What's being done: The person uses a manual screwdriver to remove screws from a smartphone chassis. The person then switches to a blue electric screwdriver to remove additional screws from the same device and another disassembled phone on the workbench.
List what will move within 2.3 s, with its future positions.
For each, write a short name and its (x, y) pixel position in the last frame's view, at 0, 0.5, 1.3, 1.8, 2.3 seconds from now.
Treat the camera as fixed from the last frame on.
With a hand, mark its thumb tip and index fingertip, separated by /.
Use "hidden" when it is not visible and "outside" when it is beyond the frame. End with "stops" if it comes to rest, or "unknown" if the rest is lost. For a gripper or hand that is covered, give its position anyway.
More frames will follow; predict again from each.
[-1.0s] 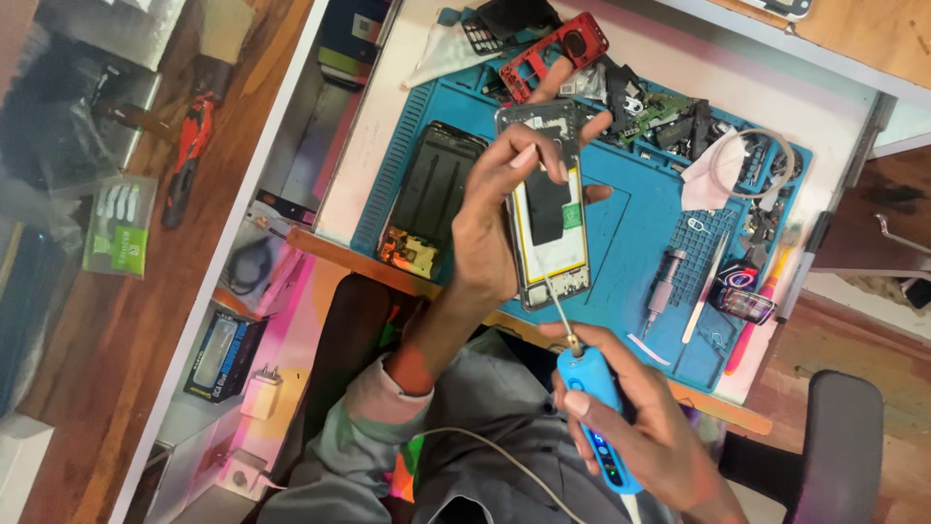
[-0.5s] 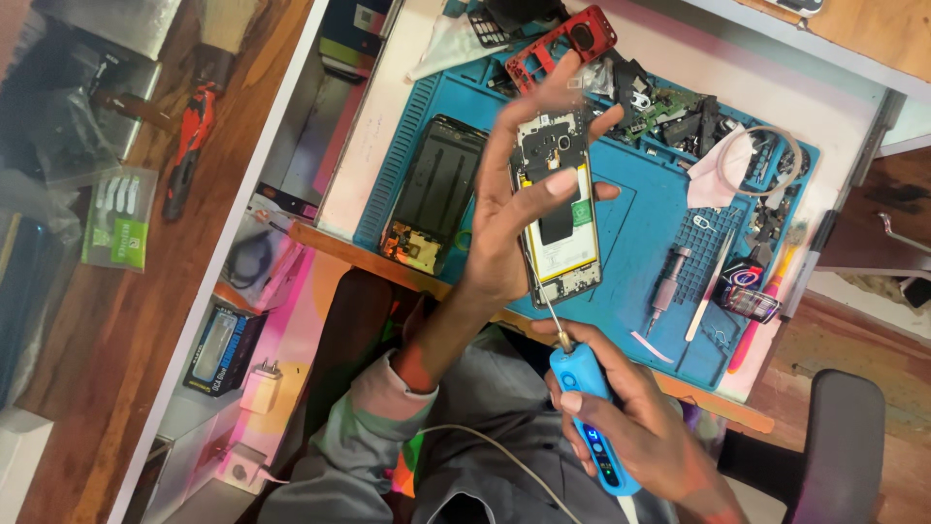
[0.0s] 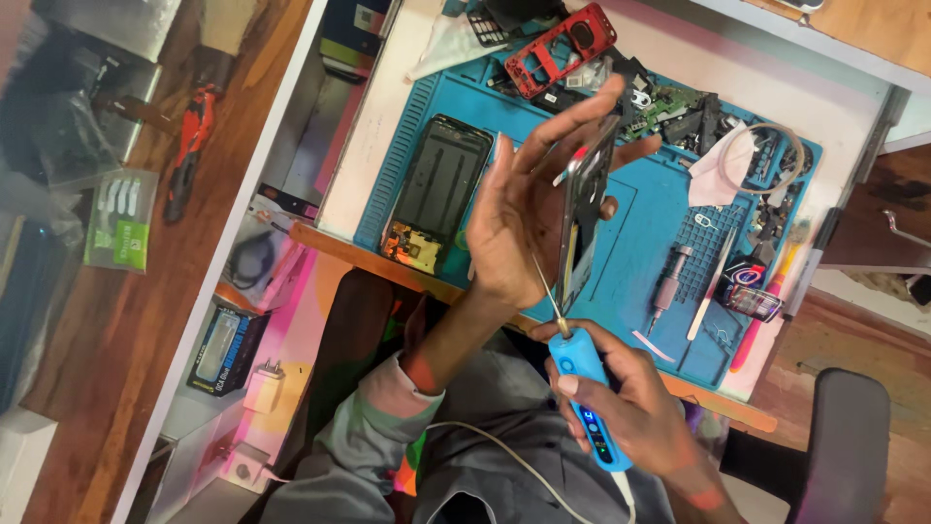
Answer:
opened smartphone chassis with white battery: (585, 211) (555, 222) (556, 227) (556, 228) (561, 239)
blue electric screwdriver: (586, 389) (599, 415) (602, 393) (598, 405) (597, 404)
left hand: (491, 143)/(583, 124) (473, 124)/(563, 115) (483, 133)/(573, 131) (480, 134)/(572, 133) (508, 130)/(593, 153)
right hand: (557, 378)/(534, 337) (569, 411)/(543, 348) (578, 377)/(558, 338) (571, 404)/(551, 356) (568, 399)/(547, 361)

